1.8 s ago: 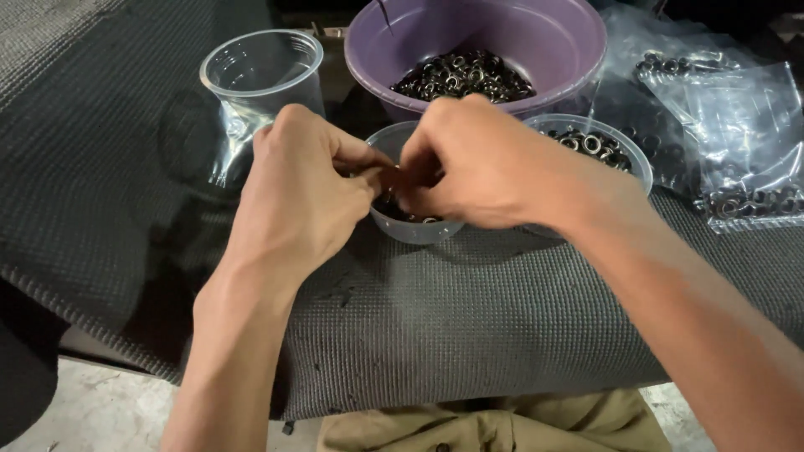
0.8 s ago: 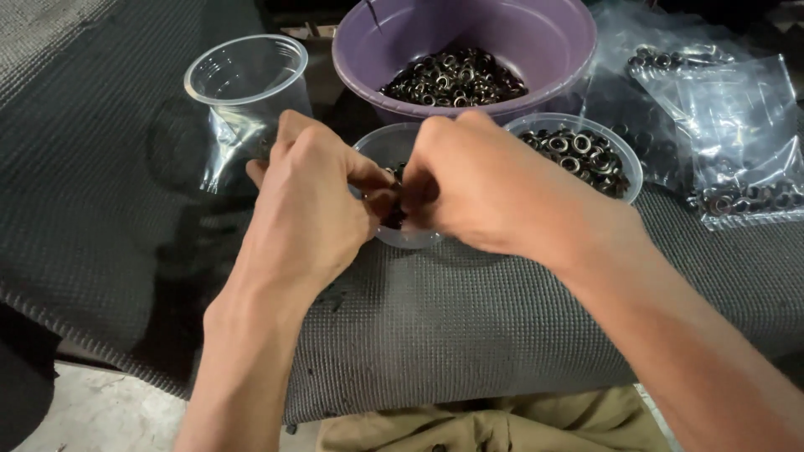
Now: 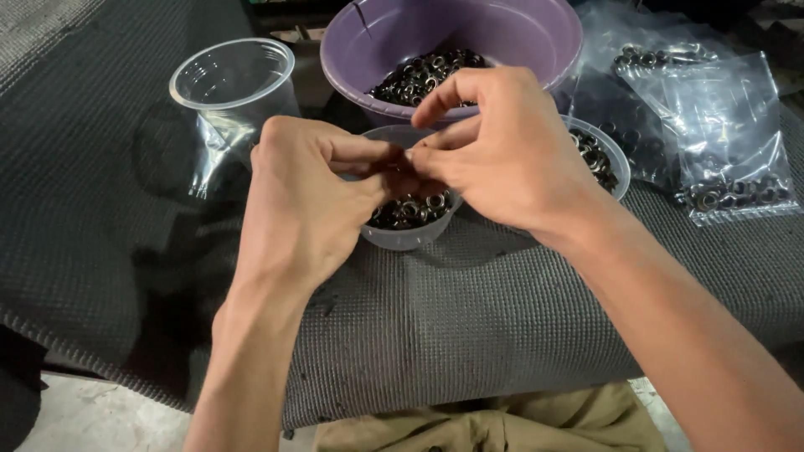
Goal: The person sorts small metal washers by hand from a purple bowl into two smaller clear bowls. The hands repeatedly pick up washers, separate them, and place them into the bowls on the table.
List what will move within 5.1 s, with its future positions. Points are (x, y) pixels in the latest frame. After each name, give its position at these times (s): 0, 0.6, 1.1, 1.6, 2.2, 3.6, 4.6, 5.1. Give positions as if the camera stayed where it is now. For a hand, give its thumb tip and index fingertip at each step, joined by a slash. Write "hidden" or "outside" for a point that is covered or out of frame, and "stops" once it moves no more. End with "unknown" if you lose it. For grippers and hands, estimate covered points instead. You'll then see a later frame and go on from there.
small dark metal washer: (404, 158) (390, 152) (408, 178) (404, 168) (399, 155) hidden hidden hidden
left hand: (410, 177)/(409, 150) (386, 159)/(389, 142) (410, 219)/(387, 210) (395, 183)/(410, 167) (402, 164)/(393, 140) (406, 157)/(413, 144) (357, 203)/(404, 214) (378, 190)/(405, 201)
right hand: (409, 159)/(413, 136) (394, 171)/(386, 153) (415, 193)/(386, 184) (441, 186)/(430, 169) (397, 174)/(391, 159) (437, 87)/(435, 83) (418, 211)/(406, 207) (425, 179)/(401, 181)

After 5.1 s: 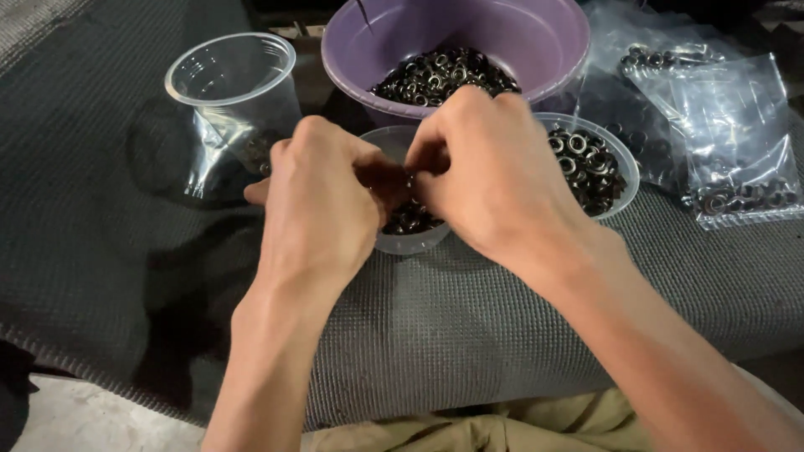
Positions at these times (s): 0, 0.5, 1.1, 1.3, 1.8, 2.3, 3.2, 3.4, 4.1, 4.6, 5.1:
small dark metal washer: (411, 180) (411, 148) (408, 136) (412, 135) hidden hidden hidden hidden hidden hidden hidden
small dark metal washer: hidden hidden hidden hidden hidden hidden hidden (389, 159) (395, 144) (405, 136) hidden
left hand: (380, 193)/(408, 203) (435, 156)/(421, 141) (398, 135)/(397, 122) (407, 140)/(406, 130) (389, 138)/(392, 140) (389, 133)/(396, 117) (384, 200)/(394, 198) (395, 165)/(403, 176) (398, 152)/(390, 123) (396, 149)/(381, 113) (393, 168)/(405, 152)
right hand: (429, 181)/(404, 183) (412, 150)/(414, 147) (414, 143)/(413, 123) (413, 141)/(414, 123) (433, 75)/(434, 66) (398, 131)/(399, 117) (411, 159)/(417, 155) (395, 173)/(389, 160) (399, 162)/(391, 140) (411, 138)/(404, 143) (418, 158)/(404, 156)

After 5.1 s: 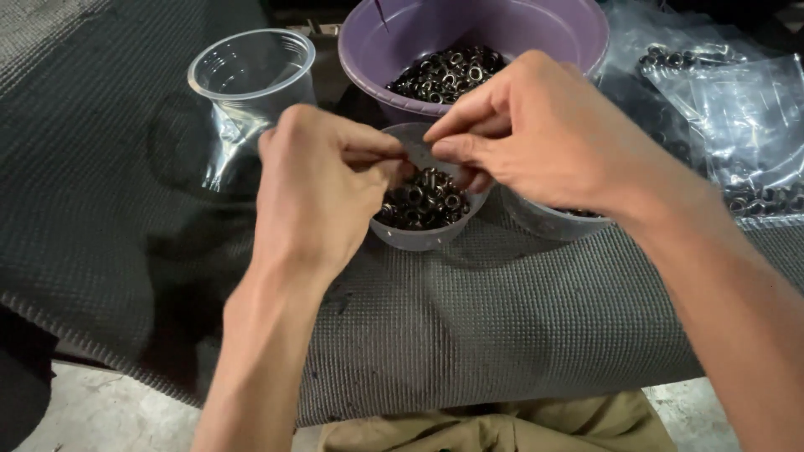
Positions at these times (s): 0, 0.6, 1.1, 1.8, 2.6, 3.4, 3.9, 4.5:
small dark metal washer: hidden hidden hidden hidden (451, 156) (460, 128) hidden hidden
left hand: (412, 162)/(424, 146) (416, 212)/(417, 180) (422, 168)/(435, 166) (419, 149)/(416, 155) (413, 176)/(404, 186) (438, 143)/(438, 123) (340, 66)/(347, 62) (285, 48)/(274, 56)
right hand: (437, 153)/(422, 151) (460, 137)/(455, 137) (462, 154)/(456, 142) (451, 207)/(448, 193) (453, 162)/(455, 150) (471, 130)/(481, 89) (464, 104)/(481, 106) (390, 214)/(394, 225)

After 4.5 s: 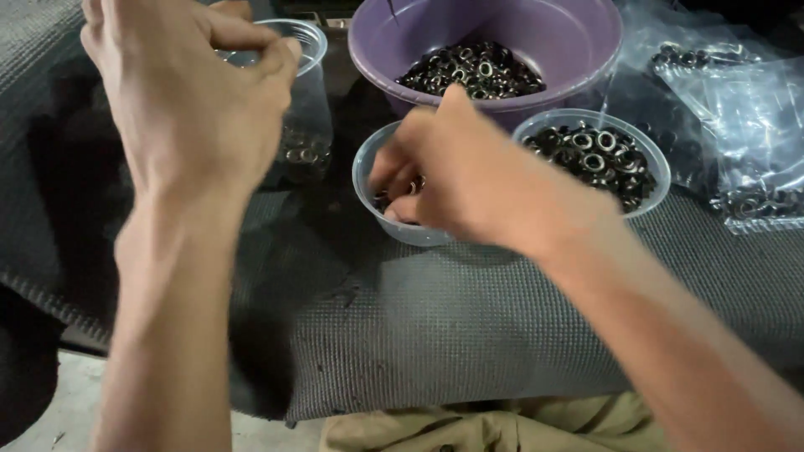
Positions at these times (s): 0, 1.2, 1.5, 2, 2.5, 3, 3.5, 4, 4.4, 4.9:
left hand: (296, 40)/(285, 47) (418, 123)/(406, 103) (411, 141)/(416, 114) (379, 205)/(396, 192) (361, 206)/(381, 187) (376, 208)/(384, 192) (395, 197)/(416, 206) (416, 194)/(426, 209) (401, 191)/(432, 197) (358, 200)/(358, 206)
right hand: (398, 209)/(402, 221) (414, 113)/(408, 114) (424, 103)/(417, 96) (441, 153)/(445, 154) (436, 201)/(421, 208) (438, 185)/(439, 200) (453, 196)/(447, 192) (471, 191)/(453, 198) (477, 169)/(474, 177) (418, 164)/(428, 169)

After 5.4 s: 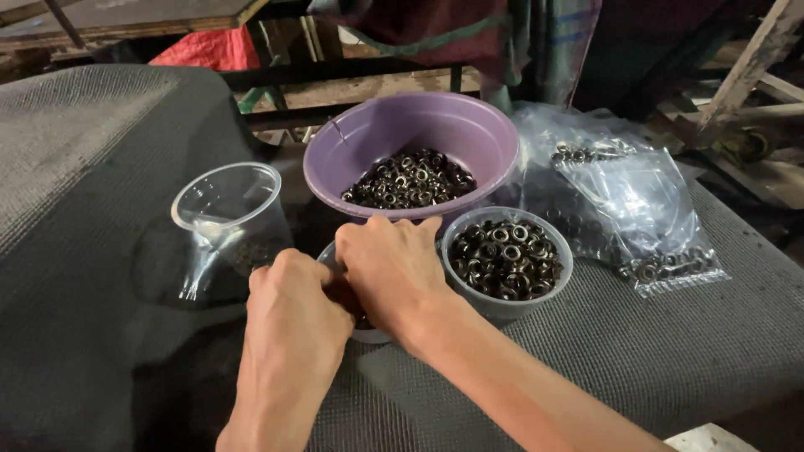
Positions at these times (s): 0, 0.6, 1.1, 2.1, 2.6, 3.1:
left hand: (324, 311)/(312, 329) (342, 271)/(339, 272) (342, 287)/(345, 300) (337, 278)/(354, 285) (342, 284)/(344, 284) (352, 294)/(353, 299)
right hand: (367, 275)/(366, 284) (387, 256)/(373, 267) (391, 263)/(377, 276) (386, 266)/(377, 278) (400, 266)/(390, 289) (403, 241)/(392, 252)

